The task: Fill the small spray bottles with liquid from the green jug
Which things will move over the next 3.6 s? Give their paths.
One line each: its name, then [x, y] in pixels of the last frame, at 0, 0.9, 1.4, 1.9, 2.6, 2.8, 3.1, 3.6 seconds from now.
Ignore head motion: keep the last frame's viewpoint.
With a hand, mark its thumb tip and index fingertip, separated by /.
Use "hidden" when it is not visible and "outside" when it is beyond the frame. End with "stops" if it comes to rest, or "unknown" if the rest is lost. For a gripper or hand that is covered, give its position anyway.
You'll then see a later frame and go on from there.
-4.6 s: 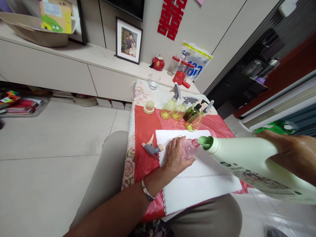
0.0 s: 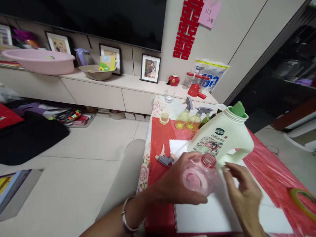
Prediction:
pink translucent spray bottle: [200, 176] [153, 137] [202, 166] [202, 172] [201, 172] [200, 172] [201, 172] [206, 176]
grey and peach spray head: [165, 159] [193, 171] outside outside [223, 156] [219, 156] [215, 157] [215, 158]
left hand: [207, 208]/[200, 157] [166, 145]/[151, 124] [207, 182]/[199, 152] [205, 186]/[200, 157] [203, 185]/[199, 156] [203, 186]/[199, 157] [206, 179]/[205, 156] [208, 165]/[212, 163]
right hand: [225, 171]/[226, 164] [200, 184]/[191, 168] outside outside [218, 163]/[215, 162] [216, 162]/[214, 161] [212, 162]/[210, 155] [212, 167]/[214, 149]

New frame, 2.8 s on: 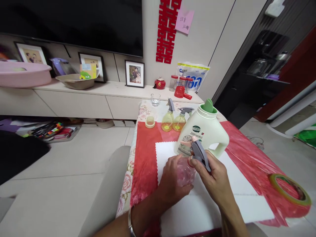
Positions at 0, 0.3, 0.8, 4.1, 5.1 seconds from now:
grey and peach spray head: [199, 153] [196, 155] [196, 156] [197, 160] [196, 162]
left hand: [188, 186]/[182, 157] [187, 178]/[184, 155] [186, 164]/[190, 161] [190, 166]/[190, 161] [187, 161]/[184, 160]
right hand: [194, 160]/[193, 159] [190, 160]/[188, 153] [191, 165]/[190, 147] [194, 162]/[187, 152] [194, 166]/[185, 156]

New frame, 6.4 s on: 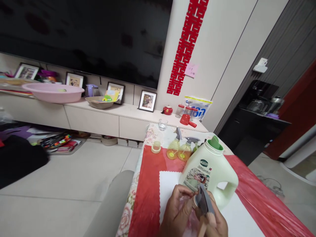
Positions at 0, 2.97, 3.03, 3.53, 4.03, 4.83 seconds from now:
pink translucent spray bottle: [191, 221] [244, 182] [244, 183] [256, 218] [226, 216] [180, 212]
grey and peach spray head: [204, 203] [261, 174] [262, 174] [297, 211] [253, 206] [198, 200]
left hand: [192, 199]/[192, 197] [192, 199]/[194, 199] [192, 199]/[194, 199] [189, 196]/[189, 198] [174, 181]/[176, 184] [165, 179]/[168, 194]
right hand: [201, 207]/[196, 193] [244, 172]/[249, 171] [244, 174]/[251, 173] [252, 212]/[268, 205] unknown

